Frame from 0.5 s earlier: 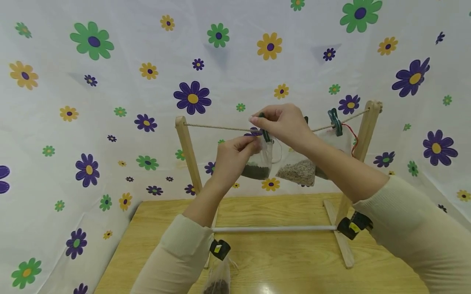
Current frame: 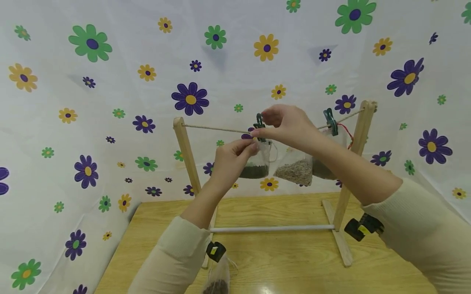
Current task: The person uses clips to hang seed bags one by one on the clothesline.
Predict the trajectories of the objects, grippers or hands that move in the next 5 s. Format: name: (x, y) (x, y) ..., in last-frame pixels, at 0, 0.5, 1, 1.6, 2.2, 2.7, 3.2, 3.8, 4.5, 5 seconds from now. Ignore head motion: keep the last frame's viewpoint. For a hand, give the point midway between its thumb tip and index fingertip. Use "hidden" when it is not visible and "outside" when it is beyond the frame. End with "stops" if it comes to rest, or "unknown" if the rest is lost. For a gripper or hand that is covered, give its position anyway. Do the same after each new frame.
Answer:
mesh bag of brown seeds: (217, 279) (217, 279) (217, 279) (217, 279) (217, 279) (220, 275) (223, 276) (223, 271) (218, 260) (219, 218)
green clip: hidden hidden hidden hidden hidden hidden hidden (316, 259) (310, 226) (298, 194)
left hand: (249, 145) (241, 165) (222, 197) (212, 233) (207, 253) (214, 259) (221, 265) (221, 254) (212, 247) (210, 209)
right hand: (250, 126) (272, 130) (295, 165) (310, 224) (324, 276) unknown

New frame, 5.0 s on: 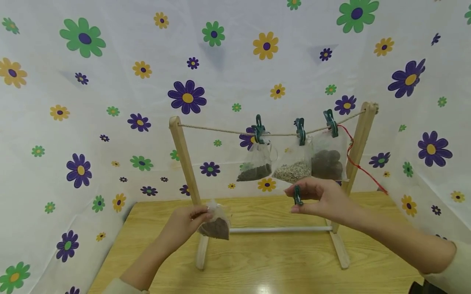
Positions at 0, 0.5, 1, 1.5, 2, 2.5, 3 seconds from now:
mesh bag of brown seeds: (216, 222) (216, 196) (218, 170) (225, 161) stops
green clip: (297, 196) (277, 156) (243, 129) (229, 117) (223, 123) (222, 129) (223, 127)
left hand: (207, 211) (206, 183) (207, 155) (212, 145) (212, 142) (213, 141) (210, 143)
right hand: (278, 198) (260, 165) (226, 136) (214, 110) (208, 119) (209, 123) (212, 131)

